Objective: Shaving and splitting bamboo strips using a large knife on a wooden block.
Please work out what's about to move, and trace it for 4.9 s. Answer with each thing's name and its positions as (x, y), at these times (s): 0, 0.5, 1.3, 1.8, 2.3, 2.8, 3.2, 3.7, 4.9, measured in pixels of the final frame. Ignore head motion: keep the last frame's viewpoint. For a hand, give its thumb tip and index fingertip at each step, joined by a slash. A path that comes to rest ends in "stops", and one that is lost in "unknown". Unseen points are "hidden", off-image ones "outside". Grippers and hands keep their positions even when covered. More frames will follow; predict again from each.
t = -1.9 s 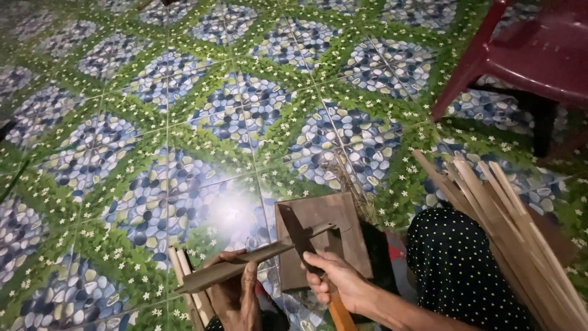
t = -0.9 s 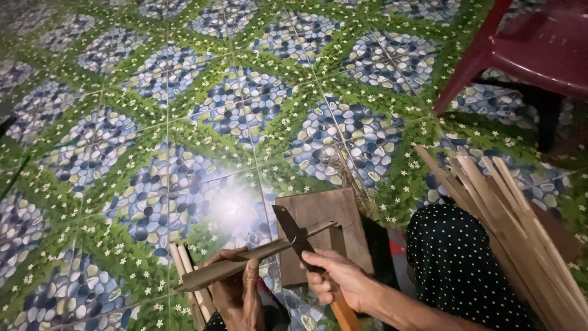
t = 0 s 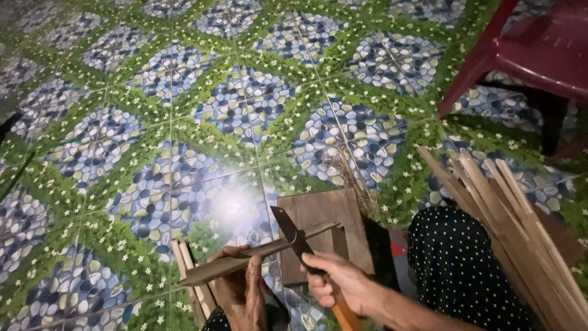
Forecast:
large knife with orange handle: (312, 267) (311, 265) (324, 253) (362, 215) (347, 202) (318, 253) (327, 244) (342, 220) (310, 246)
wide split bamboo strip: (257, 253) (257, 254) (261, 251) (340, 220) (341, 190) (293, 239) (296, 227) (252, 250) (239, 258)
left hand: (254, 255)/(239, 252) (254, 255)/(240, 251) (262, 255)/(245, 250) (326, 259)/(318, 243) (292, 254)/(290, 235) (305, 257)/(299, 253) (306, 253)/(304, 229) (273, 241)/(271, 231) (248, 253)/(240, 242)
right hand: (303, 258)/(304, 269) (303, 258)/(304, 270) (312, 239)/(307, 247) (353, 195)/(344, 190) (335, 206)/(332, 198) (304, 260)/(303, 248) (310, 251)/(309, 240) (332, 223)/(327, 228) (309, 254)/(306, 248)

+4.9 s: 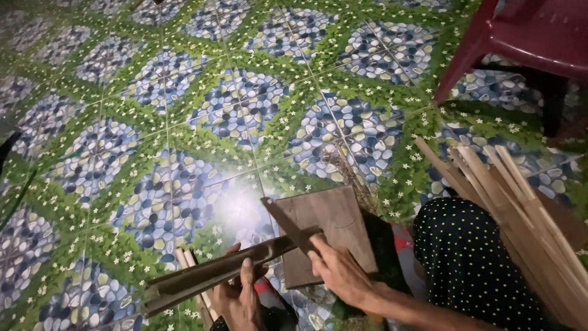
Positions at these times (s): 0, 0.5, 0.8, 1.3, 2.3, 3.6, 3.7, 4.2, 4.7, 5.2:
large knife with orange handle: (311, 246) (306, 248) (311, 246) (327, 243) (330, 265) (323, 264) (319, 266) (317, 270) (320, 269) (310, 276)
wide split bamboo strip: (239, 264) (247, 261) (249, 261) (249, 262) (239, 272) (232, 275) (234, 273) (232, 276) stops
left hand: (247, 258)/(239, 247) (266, 258)/(251, 245) (270, 258)/(253, 246) (271, 260)/(255, 246) (216, 278)/(214, 269) (246, 263)/(218, 264) (243, 264)/(212, 266) (240, 262)/(211, 268) (239, 264)/(212, 268) (240, 275)/(226, 270)
right hand: (310, 255)/(306, 248) (324, 267)/(307, 242) (332, 268)/(316, 247) (343, 256)/(333, 242) (316, 245)/(319, 255) (310, 245)/(316, 257) (307, 248)/(314, 259) (306, 252)/(310, 266) (309, 253)/(311, 264) (298, 260)/(300, 275)

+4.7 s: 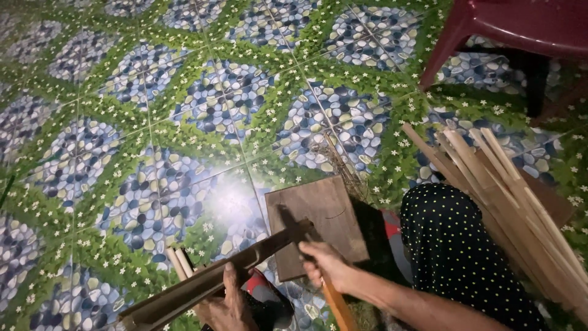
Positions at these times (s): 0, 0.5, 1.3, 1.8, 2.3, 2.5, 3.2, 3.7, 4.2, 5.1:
large knife with orange handle: (312, 262) (302, 270) (304, 265) (318, 258) (327, 261) (301, 270) (329, 253) (330, 256) (317, 262) (323, 249)
wide split bamboo strip: (222, 274) (219, 275) (221, 275) (216, 275) (210, 276) (215, 275) (222, 271) (226, 271) (237, 266) (239, 258)
left hand: (228, 263)/(202, 269) (231, 273)/(216, 270) (226, 263)/(202, 270) (233, 264)/(224, 260) (224, 265)/(211, 267) (225, 264)/(211, 269) (235, 264)/(224, 251) (241, 265)/(232, 254) (221, 278)/(243, 253) (247, 253)/(239, 244)
right hand: (301, 246)/(303, 258) (289, 255)/(292, 269) (290, 253)/(292, 265) (303, 240)/(307, 251) (311, 240)/(314, 251) (289, 254)/(291, 267) (315, 232)/(317, 244) (316, 235)/(319, 245) (301, 243)/(304, 258) (307, 228)/(311, 241)

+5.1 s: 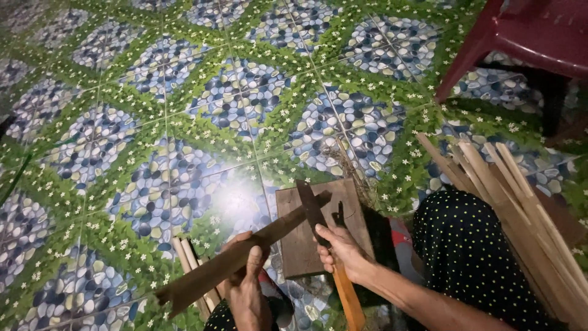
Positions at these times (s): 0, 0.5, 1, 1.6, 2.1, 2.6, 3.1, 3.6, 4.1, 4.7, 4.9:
large knife with orange handle: (329, 250) (330, 249) (331, 244) (314, 254) (329, 241) (333, 238) (315, 253) (299, 308) (312, 247) (335, 238) (334, 238)
wide split bamboo strip: (248, 250) (260, 245) (264, 241) (265, 246) (266, 245) (267, 241) (265, 245) (269, 240) stops
left hand: (256, 246)/(248, 237) (256, 244)/(251, 236) (255, 245)/(249, 244) (256, 253)/(250, 251) (259, 248)/(255, 245) (263, 245)/(251, 241) (249, 248)/(247, 243) (241, 247)/(245, 242) (248, 245)/(250, 236) (253, 246)/(248, 236) (254, 248)/(250, 239)
right hand: (315, 228)/(317, 241) (321, 238)/(316, 234) (323, 230)/(330, 223) (304, 241)/(302, 247) (314, 227)/(315, 236) (319, 222)/(321, 229) (303, 239)/(303, 250) (298, 305)/(287, 299) (314, 242)/(301, 239) (325, 224)/(328, 216) (322, 226)/(324, 219)

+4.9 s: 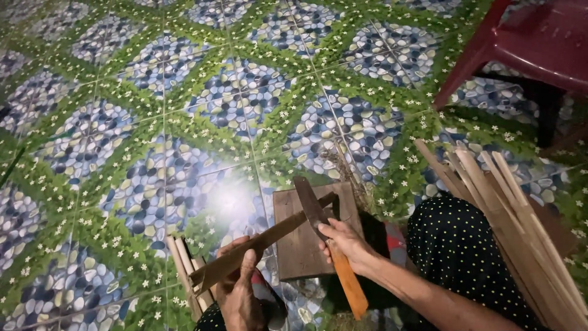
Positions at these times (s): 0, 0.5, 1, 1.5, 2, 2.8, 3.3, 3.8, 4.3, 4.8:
large knife with orange handle: (330, 242) (322, 249) (322, 250) (322, 251) (322, 248) (320, 253) (311, 261) (321, 244) (330, 224) (359, 185)
wide split bamboo strip: (265, 239) (264, 242) (264, 241) (263, 242) (260, 242) (257, 243) (256, 243) (261, 240) (279, 232) (350, 181)
left hand: (251, 250)/(246, 241) (253, 250)/(245, 241) (253, 249)/(249, 242) (251, 250)/(245, 241) (247, 249)/(238, 243) (240, 250)/(248, 287) (239, 250)/(232, 249) (248, 246)/(240, 238) (245, 244)/(244, 236) (233, 255)/(213, 250)
right hand: (319, 229)/(321, 222) (309, 233)/(308, 231) (309, 233)/(309, 235) (309, 235)/(306, 233) (309, 235)/(306, 234) (307, 238)/(303, 235) (301, 249)/(297, 244) (311, 234)/(306, 233) (324, 213)/(318, 210) (357, 184)/(364, 170)

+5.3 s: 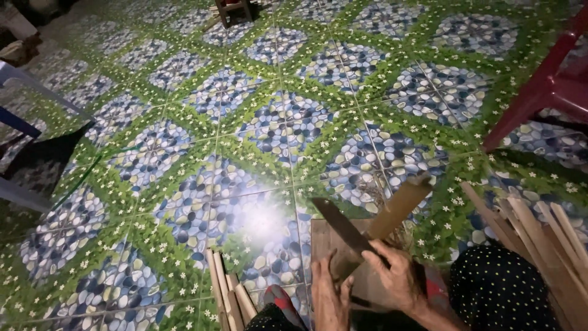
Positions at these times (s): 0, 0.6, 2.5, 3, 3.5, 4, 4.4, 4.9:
large knife with orange handle: (369, 251) (341, 283) (371, 296) (356, 297) (355, 297) (364, 289) (354, 302) (336, 303)
wide split bamboo strip: (379, 228) (347, 254) (270, 278) (267, 278) (269, 276) (259, 276) stops
left hand: (348, 272)/(335, 247) (343, 267)/(342, 252) (283, 267)/(284, 266) (287, 285)/(284, 270) (289, 279)/(282, 267) (248, 283)/(258, 272) (269, 274)/(266, 277) (277, 292)/(281, 274)
right hand: (365, 254)/(362, 249) (345, 285)/(335, 272) (363, 277)/(362, 280) (345, 278)/(342, 279) (344, 280)/(341, 284) (355, 268)/(352, 271) (344, 284)/(342, 288) (327, 284)/(327, 293)

